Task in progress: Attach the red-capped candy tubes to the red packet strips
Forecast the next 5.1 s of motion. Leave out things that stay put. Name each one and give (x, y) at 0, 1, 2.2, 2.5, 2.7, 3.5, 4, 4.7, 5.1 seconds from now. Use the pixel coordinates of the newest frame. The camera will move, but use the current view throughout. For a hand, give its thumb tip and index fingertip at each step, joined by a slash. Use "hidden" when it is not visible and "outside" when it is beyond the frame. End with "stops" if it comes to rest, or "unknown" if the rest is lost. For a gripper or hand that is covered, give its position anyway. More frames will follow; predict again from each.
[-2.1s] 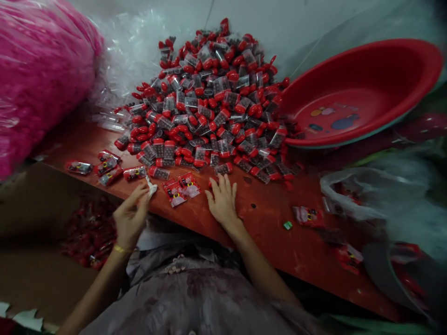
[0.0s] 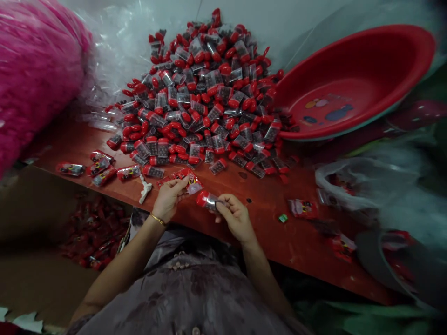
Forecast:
red-capped candy tube: (209, 201) (200, 195) (185, 192) hidden hidden hidden hidden hidden hidden
red printed packet: (191, 183) (189, 186) (175, 193) hidden hidden hidden hidden hidden hidden
red-capped candy tube: (218, 167) (218, 167) (218, 167) (218, 167) (218, 167) (218, 167) (223, 187) (216, 204) (213, 203)
red printed packet: hidden hidden hidden (184, 183) (184, 183) (189, 180) (190, 182) (197, 187) (199, 190)
left hand: (192, 177)/(186, 184) (203, 184)/(201, 185) (172, 191)/(181, 194) (81, 215)/(100, 204) (110, 199)/(119, 195) (197, 180)/(195, 182) (193, 176)/(185, 183) (200, 180)/(195, 186) (202, 185)/(199, 191)
right hand: (218, 202)/(218, 204) (203, 195)/(202, 200) (182, 189)/(188, 190) (209, 178)/(212, 171) (191, 186)/(188, 177) (198, 181)/(194, 190) (219, 183)/(223, 186) (221, 208)/(221, 202) (219, 202)/(216, 200)

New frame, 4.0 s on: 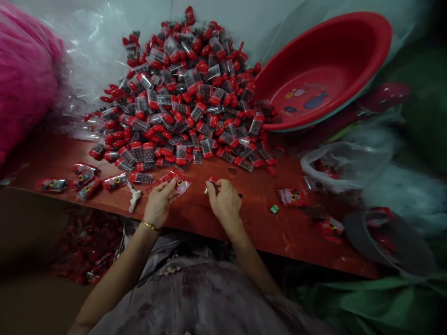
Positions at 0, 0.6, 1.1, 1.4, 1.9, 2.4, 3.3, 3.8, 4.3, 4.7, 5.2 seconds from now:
red-capped candy tube: (212, 186) (205, 205) (202, 204) (202, 201) (197, 191) (188, 193) hidden hidden hidden hidden hidden
red printed packet: (178, 184) (186, 189) (188, 191) (188, 191) (188, 184) (181, 189) hidden hidden hidden hidden hidden
left hand: (179, 179)/(172, 186) (186, 182)/(182, 188) (188, 188)/(186, 193) (198, 194)/(192, 190) (200, 190)/(196, 191) (196, 195)/(195, 200) (144, 199)/(143, 195) (171, 182)/(171, 179) (179, 178)/(176, 178) (179, 175)/(170, 162) (173, 172)/(172, 176)
right hand: (207, 182)/(213, 185) (210, 208)/(210, 202) (207, 202)/(205, 200) (204, 200)/(203, 196) (201, 192)/(201, 189) (190, 199)/(201, 203) (175, 190)/(171, 181) (176, 188)/(172, 181) (187, 172)/(187, 174) (199, 166)/(197, 172) (192, 177)/(190, 173)

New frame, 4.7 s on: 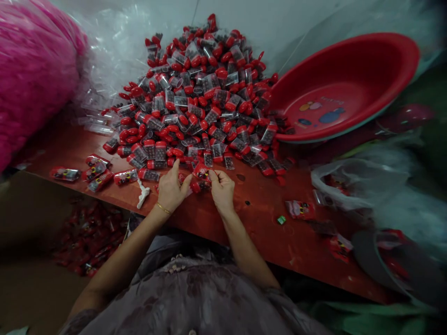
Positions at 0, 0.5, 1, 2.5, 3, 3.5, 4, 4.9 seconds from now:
red-capped candy tube: hidden hidden (215, 201) (212, 202) (210, 200) (211, 204) (211, 199) (205, 196)
red printed packet: hidden (185, 180) (191, 182) (198, 192) (195, 189) (198, 194) (201, 191) (197, 191)
left hand: (190, 177)/(181, 162) (187, 173)/(184, 176) (193, 177)/(190, 180) (198, 185)/(199, 187) (210, 193)/(206, 193) (215, 197)/(214, 197) (212, 194)/(214, 193) (209, 194)/(207, 200)
right hand: (211, 170)/(207, 175) (203, 179)/(200, 175) (217, 203)/(217, 199) (214, 202)/(214, 201) (207, 200)/(207, 201) (206, 205)/(207, 205) (209, 205)/(205, 203) (203, 201)/(208, 206)

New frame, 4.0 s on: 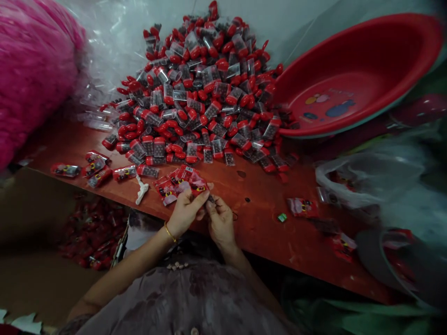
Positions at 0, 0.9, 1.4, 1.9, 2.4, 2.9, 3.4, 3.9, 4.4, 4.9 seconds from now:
red-capped candy tube: (229, 157) (229, 157) (229, 157) (229, 157) (229, 157) (229, 157) (205, 190) (208, 205) (201, 206) (200, 196)
red printed packet: hidden hidden (184, 180) (184, 180) (191, 183) (182, 185) (181, 185) (186, 188) (187, 191) (190, 188)
left hand: (209, 191)/(212, 190) (206, 191)/(205, 197) unknown
right hand: (206, 202)/(202, 200) (200, 198)/(205, 204) (221, 172)/(226, 160) (192, 175)/(194, 173) (203, 189)/(199, 178) (188, 191)/(188, 203) (196, 191)/(203, 184) (214, 208)/(207, 205) (206, 207)/(201, 205) (204, 198)/(199, 198)

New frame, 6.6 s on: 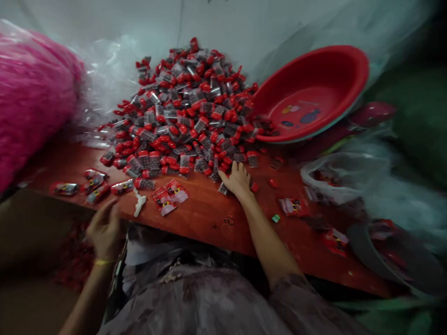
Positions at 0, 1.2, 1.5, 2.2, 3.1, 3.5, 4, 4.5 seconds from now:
red-capped candy tube: hidden (220, 189) (220, 189) (220, 189) (209, 210) (201, 206) (200, 199) (188, 205)
red printed packet: (177, 193) (174, 192) (177, 190) (192, 193) (186, 195) (185, 194) (185, 192) (180, 199)
left hand: (124, 206)/(127, 196) (171, 191)/(165, 180) (177, 187)/(178, 187) (194, 194)/(191, 196) (186, 189)/(185, 193) (187, 189)/(186, 194) (195, 195)/(194, 196) (190, 203)/(190, 206)
right hand: (220, 171)/(234, 162) (182, 197)/(178, 194) (185, 196)/(182, 188) (193, 195)/(192, 204) (214, 210)/(213, 208) (205, 204)/(204, 205) (198, 201)/(198, 200) (197, 200)/(202, 203)

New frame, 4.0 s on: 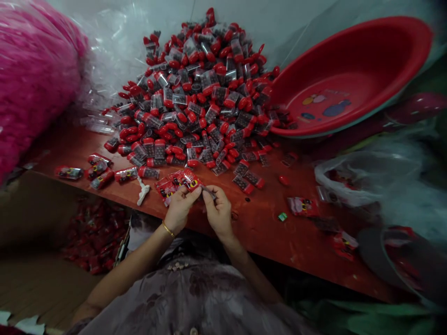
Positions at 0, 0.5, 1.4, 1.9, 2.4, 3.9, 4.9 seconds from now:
red-capped candy tube: (206, 192) (193, 196) hidden hidden hidden hidden hidden
red printed packet: (192, 183) (186, 190) hidden hidden hidden hidden hidden
red-capped candy tube: hidden hidden hidden hidden hidden (209, 170) (200, 199)
red printed packet: hidden hidden (177, 183) (183, 173) (195, 169) (178, 183) (187, 185)
left hand: (202, 187)/(200, 188) (196, 195)/(196, 198) (174, 188)/(170, 178) (178, 170)/(180, 173) (182, 171)/(179, 169) (180, 177)/(175, 185) (190, 178)/(186, 189)
right hand: (204, 193)/(203, 192) (203, 192)/(208, 195) (183, 186)/(178, 182) (186, 179)/(184, 176) (199, 170)/(199, 183) (205, 172)/(213, 172) (199, 206)/(197, 190)

